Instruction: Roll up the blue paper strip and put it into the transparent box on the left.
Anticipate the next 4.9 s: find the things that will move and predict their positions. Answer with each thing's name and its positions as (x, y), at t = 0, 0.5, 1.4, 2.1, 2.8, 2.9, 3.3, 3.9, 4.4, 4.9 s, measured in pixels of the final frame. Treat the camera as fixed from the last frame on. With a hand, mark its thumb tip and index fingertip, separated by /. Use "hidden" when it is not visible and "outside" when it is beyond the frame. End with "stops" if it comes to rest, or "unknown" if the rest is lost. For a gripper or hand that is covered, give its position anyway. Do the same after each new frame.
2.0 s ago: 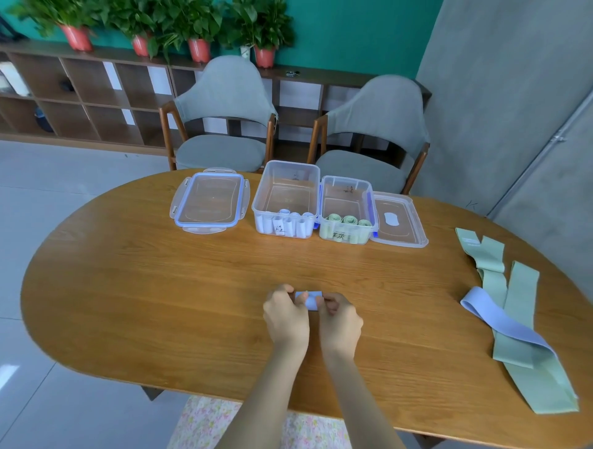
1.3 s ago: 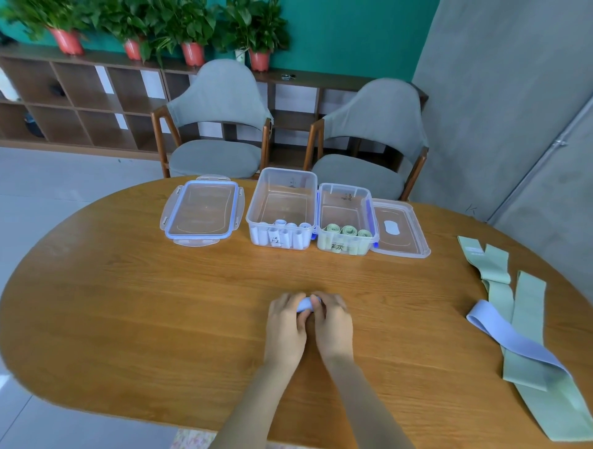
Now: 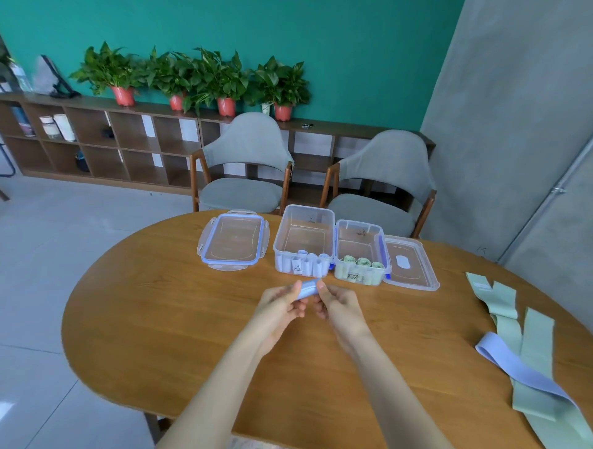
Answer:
blue paper strip: (308, 290) (297, 222) (281, 249) stops
blue paper strip: (514, 367) (514, 367) (514, 367) (514, 367) (514, 367) (514, 367) (514, 367) (514, 367) (472, 356) (470, 366)
left hand: (303, 282)/(311, 295) (275, 236)/(269, 226) (286, 246)/(276, 232) (285, 245)/(276, 233) (286, 246)/(276, 232) (285, 246)/(276, 233) (287, 239)/(279, 228) (403, 302)/(410, 302) (471, 339)/(466, 330) (482, 342)/(481, 336)
right hand: (317, 283)/(305, 294) (300, 217)/(299, 231) (280, 249)/(278, 254) (282, 249)/(288, 255) (280, 247)/(287, 257) (280, 246)/(285, 255) (294, 234)/(294, 229) (465, 311)/(458, 296) (503, 355)/(502, 336) (502, 357)/(502, 334)

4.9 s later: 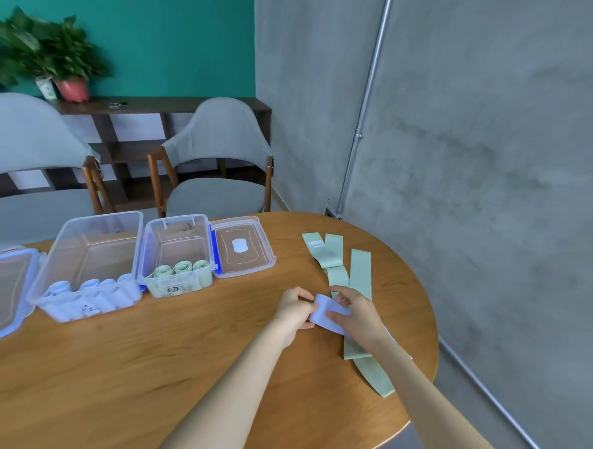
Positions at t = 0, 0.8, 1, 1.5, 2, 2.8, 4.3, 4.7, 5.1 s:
blue paper strip: (329, 315) (232, 295) (221, 295) (182, 309) (140, 264) (132, 281) (210, 386) (208, 380) (210, 379)
left hand: (313, 305)/(313, 299) (163, 283)/(162, 266) (107, 282)/(125, 284) (54, 291)/(58, 272) outside outside (138, 322)/(144, 314) (138, 318)/(148, 314) (153, 319)/(152, 309)
right hand: (331, 311)/(329, 288) (187, 296)/(177, 291) (149, 298)/(138, 277) (83, 316)/(81, 319) (99, 422)/(100, 422) outside/(97, 448) (192, 447)/(182, 422) outside/(149, 420) outside

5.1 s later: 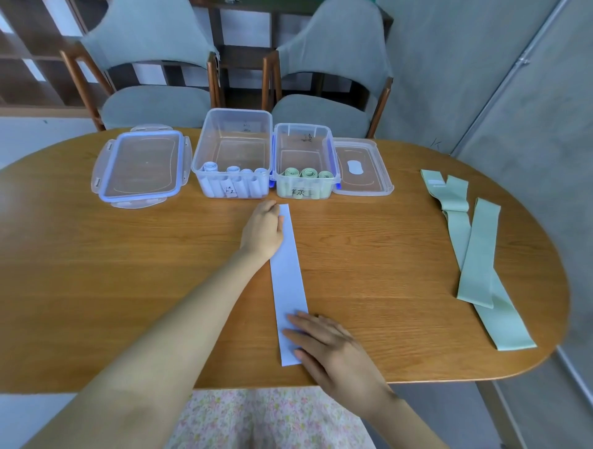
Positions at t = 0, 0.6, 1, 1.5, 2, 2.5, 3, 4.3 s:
left hand: (279, 214)/(275, 206) (287, 261)/(293, 248) (293, 367)/(289, 366) (254, 377)/(276, 374) (270, 378)/(286, 373) (256, 391)/(280, 381) (265, 390)/(286, 381) (272, 375)/(287, 371)
right hand: (298, 347)/(285, 331) (307, 358)/(301, 351) (312, 358)/(310, 359) (312, 360)/(308, 364) (309, 366)/(305, 364) (319, 360)/(314, 369) (314, 353)/(306, 360) (306, 357)/(305, 358)

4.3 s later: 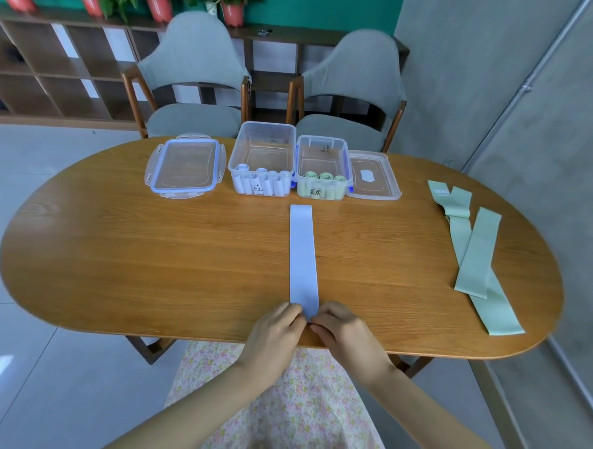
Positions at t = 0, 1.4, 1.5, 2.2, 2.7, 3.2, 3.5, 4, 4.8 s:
blue paper strip: (303, 262) (303, 250) (303, 248) (302, 239) (305, 257) (306, 261) (306, 257) (308, 252) (301, 260)
left hand: (286, 339)/(299, 335) (299, 284)/(299, 287) (303, 288)/(300, 291) (297, 264)/(296, 266) (289, 287)/(295, 286) (295, 280)/(295, 284) (301, 279)/(301, 280) (299, 266)/(299, 265) (293, 276)/(295, 276)
right hand: (316, 323)/(315, 327) (315, 288)/(312, 287) (316, 281)/(314, 283) (310, 267)/(310, 267) (314, 291)/(310, 285) (311, 292)/(310, 290) (315, 276)/(313, 279) (319, 271)/(316, 273) (318, 278)/(316, 294)

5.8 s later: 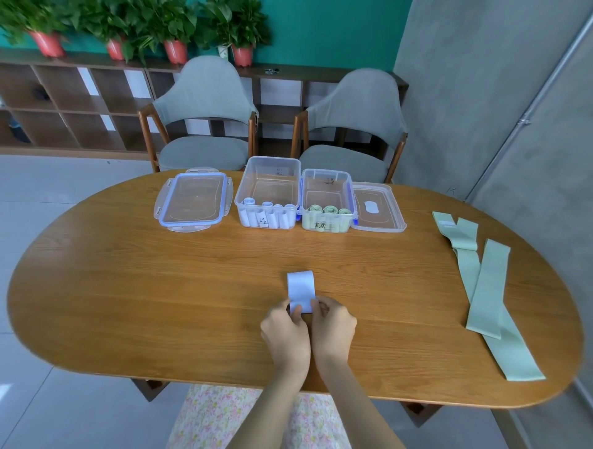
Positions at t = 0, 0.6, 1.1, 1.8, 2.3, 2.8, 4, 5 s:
blue paper strip: (301, 292) (300, 291) (297, 289) (297, 280) (299, 270) (295, 262) (256, 185) (262, 206)
left hand: (291, 305)/(295, 306) (290, 289)/(290, 304) (291, 289)/(292, 305) (292, 277)/(294, 270) (291, 260)/(294, 259) (297, 248)/(292, 265) (247, 175)/(260, 183) (237, 195)/(240, 190)
right hand: (319, 303)/(313, 317) (311, 302)/(306, 307) (314, 288)/(309, 280) (306, 267)/(304, 270) (305, 264)/(299, 263) (298, 247)/(292, 256) (261, 172)/(256, 177) (257, 203)/(252, 205)

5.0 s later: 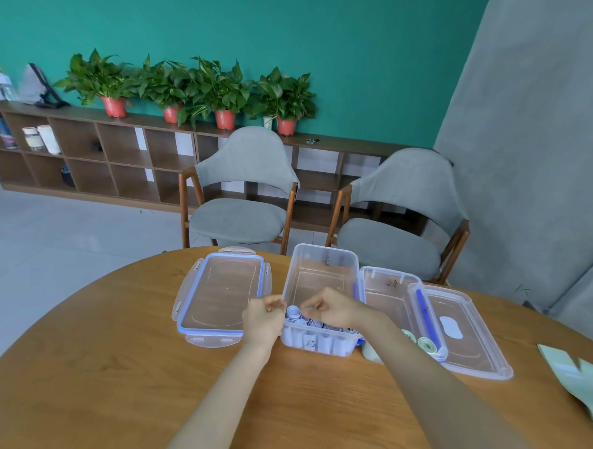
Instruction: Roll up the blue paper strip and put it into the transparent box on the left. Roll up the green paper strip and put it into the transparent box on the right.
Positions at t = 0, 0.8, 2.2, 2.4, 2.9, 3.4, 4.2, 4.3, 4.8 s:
left hand: (280, 302)/(284, 294) (280, 300)/(281, 292) (276, 300)/(276, 297) (299, 303)/(304, 290) outside outside outside outside outside
right hand: (303, 314)/(297, 313) (300, 313)/(298, 320) (322, 302)/(317, 288) (374, 307)/(365, 288) outside outside outside outside (417, 394)/(411, 378)

